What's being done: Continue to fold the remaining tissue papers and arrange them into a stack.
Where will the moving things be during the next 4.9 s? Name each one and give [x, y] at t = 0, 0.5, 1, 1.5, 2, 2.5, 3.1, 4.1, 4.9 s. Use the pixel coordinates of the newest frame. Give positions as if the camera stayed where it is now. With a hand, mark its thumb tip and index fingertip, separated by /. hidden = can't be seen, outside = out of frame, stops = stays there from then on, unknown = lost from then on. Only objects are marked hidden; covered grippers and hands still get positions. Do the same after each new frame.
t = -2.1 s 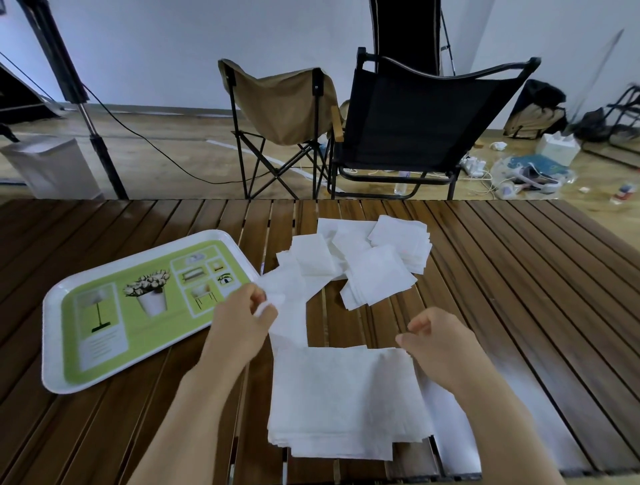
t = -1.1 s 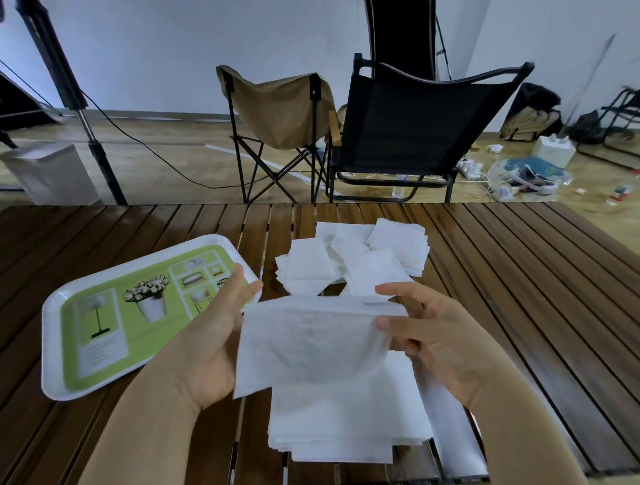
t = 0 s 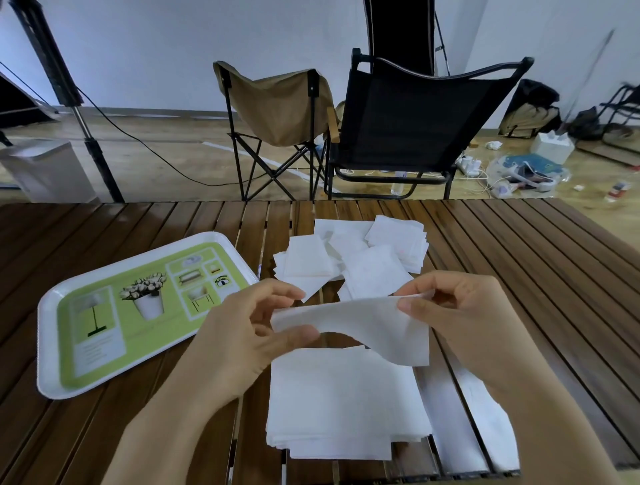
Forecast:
white tissue sheet: [355, 322] [353, 375] [344, 382] [325, 396] [325, 396] [325, 396] hidden hidden hidden
white tissue sheet: [377, 272] [377, 272] [377, 272] [364, 272] [334, 282] [321, 332] [342, 394] [328, 400] [328, 400]
white tissue sheet: [346, 243] [346, 243] [346, 243] [346, 243] [346, 243] [346, 243] [346, 243] [346, 243] [346, 284]
left hand: [319, 332]/[307, 300] [306, 333]/[299, 357] [298, 340]/[284, 352] [285, 318]/[282, 325] [310, 306]/[287, 291] [305, 323]/[312, 315] [309, 379]/[306, 376] [274, 333]/[277, 333] [322, 335]/[276, 256]
right hand: [397, 301]/[395, 304] [393, 326]/[401, 340] [384, 348]/[388, 337] [351, 296]/[367, 279] [361, 292]/[349, 283] [363, 329]/[352, 329] [384, 387]/[395, 368] [344, 316]/[341, 305] [376, 281]/[378, 265]

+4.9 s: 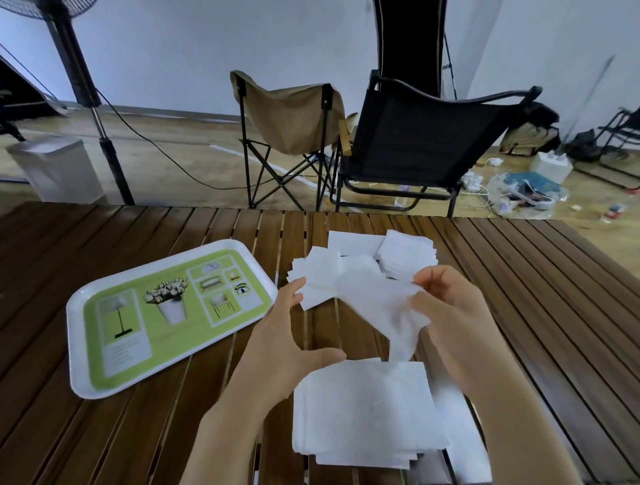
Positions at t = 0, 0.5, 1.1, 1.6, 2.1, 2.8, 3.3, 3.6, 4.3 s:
white tissue sheet: [385, 305] [368, 344] [370, 340] [391, 353] [366, 404] [362, 413] stops
white tissue sheet: [320, 267] [320, 267] [320, 267] [320, 267] [320, 267] [317, 273] [326, 294] [343, 289] [371, 349]
loose pile of white tissues: [315, 290] [315, 290] [315, 290] [315, 290] [315, 290] [353, 282] [341, 303] [353, 307] [353, 307]
left hand: [351, 349]/[306, 271] [350, 319]/[335, 272] [348, 325]/[345, 314] [354, 313]/[345, 319] [335, 379]/[322, 368] [304, 344]/[303, 343] [297, 336]/[295, 335] [304, 323]/[284, 298] [349, 352]/[345, 338]
right hand: [403, 300]/[406, 285] [410, 300]/[393, 307] [401, 334]/[399, 320] [417, 327]/[418, 332] [384, 376]/[390, 370] [317, 296]/[321, 261] [329, 303]/[331, 291] [362, 281]/[361, 271] [411, 334]/[405, 317]

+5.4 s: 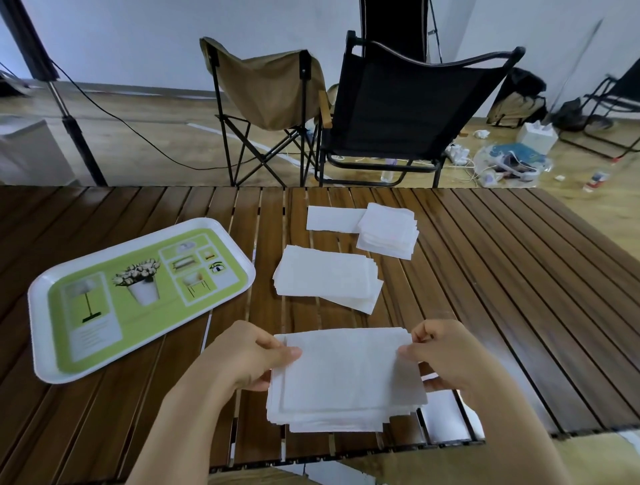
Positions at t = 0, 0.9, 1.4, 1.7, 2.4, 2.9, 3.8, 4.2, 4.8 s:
white tissue sheet: [348, 370] [344, 372] [329, 370] stops
white tissue sheet: [325, 272] [325, 272] [315, 271] [312, 275] [327, 290] [316, 288] [333, 337] [335, 325] [344, 326]
loose pile of white tissues: [330, 279] [330, 279] [330, 279] [314, 283] [323, 276] stops
left hand: [296, 350]/[292, 354] [299, 369]/[273, 340] [290, 328]/[272, 317] [287, 321]/[277, 312] [284, 311]/[281, 267] [288, 280]/[303, 277] [321, 306]/[277, 229] [316, 326]/[312, 302] [312, 314]/[303, 304]
right hand: [401, 353]/[412, 354] [393, 365]/[402, 348] [343, 291]/[342, 263] [333, 302]/[339, 290] [345, 269]/[351, 275] [352, 259]/[362, 290] [383, 273]/[384, 279] [377, 323]/[374, 296] [394, 299]/[388, 297]

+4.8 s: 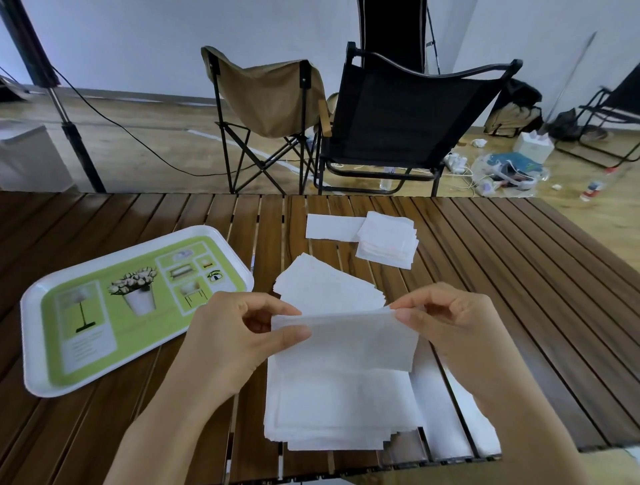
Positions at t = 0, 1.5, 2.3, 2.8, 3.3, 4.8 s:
white tissue sheet: [345, 342] [341, 390] [341, 390] [341, 390] [341, 390] hidden
white tissue sheet: [327, 285] [327, 293] [331, 314] [307, 328] [342, 304] [334, 381]
left hand: [311, 328]/[303, 317] [291, 339]/[282, 334] [288, 305]/[294, 296] [301, 305]/[312, 296] [306, 288]/[309, 297] [275, 323]/[267, 350]
right hand: [395, 313]/[389, 311] [359, 319]/[356, 323] [365, 301]/[359, 299] [353, 327]/[358, 298] [387, 296]/[375, 298] [357, 325]/[356, 319]

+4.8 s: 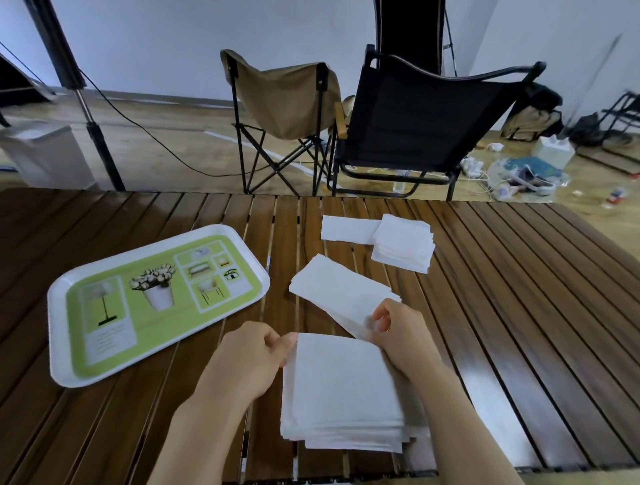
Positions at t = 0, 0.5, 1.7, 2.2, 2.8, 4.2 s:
white tissue sheet: [342, 292] [342, 292] [355, 287] [368, 375] [361, 387] [358, 384]
left hand: [292, 323]/[284, 350] [290, 325]/[285, 338] [299, 290]/[301, 279] [317, 346]/[319, 362] [310, 363]/[301, 381] [288, 330]/[283, 354]
right hand: [374, 328]/[373, 322] [372, 331]/[379, 319] [402, 269]/[405, 288] [396, 374]/[396, 357] [395, 383]/[400, 367] [365, 327]/[366, 315]

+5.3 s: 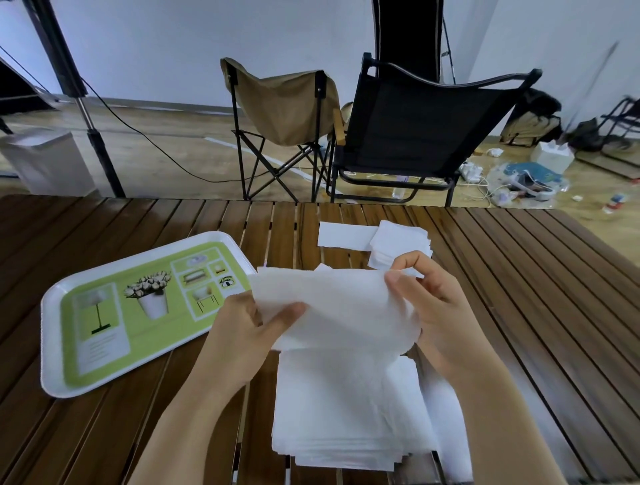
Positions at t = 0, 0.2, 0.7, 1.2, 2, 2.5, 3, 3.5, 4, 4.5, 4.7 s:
white tissue sheet: [335, 310] [338, 296] [367, 345] [358, 399] [350, 397] [350, 397] [350, 397] [350, 397] hidden hidden hidden
white tissue sheet: hidden hidden hidden [346, 305] [344, 306] [345, 307] [393, 292] [375, 353] [356, 396] [345, 397] [344, 398]
left hand: [306, 306]/[297, 291] [305, 290]/[306, 288] [322, 343]/[333, 317] [283, 344]/[315, 359] [318, 367]/[308, 354] [316, 367]/[307, 356] [322, 326]/[294, 277] [340, 338]/[336, 325] [323, 373]/[310, 369] [318, 368]/[305, 364] [323, 388]/[305, 366]
right hand: [390, 274]/[391, 284] [379, 292]/[373, 274] [413, 333]/[399, 318] [427, 372]/[398, 374] [367, 343]/[365, 329] [375, 322]/[376, 328] [406, 288]/[409, 298] [402, 317]/[418, 327] [393, 372]/[400, 366] [358, 342]/[365, 329] [363, 342]/[368, 342]

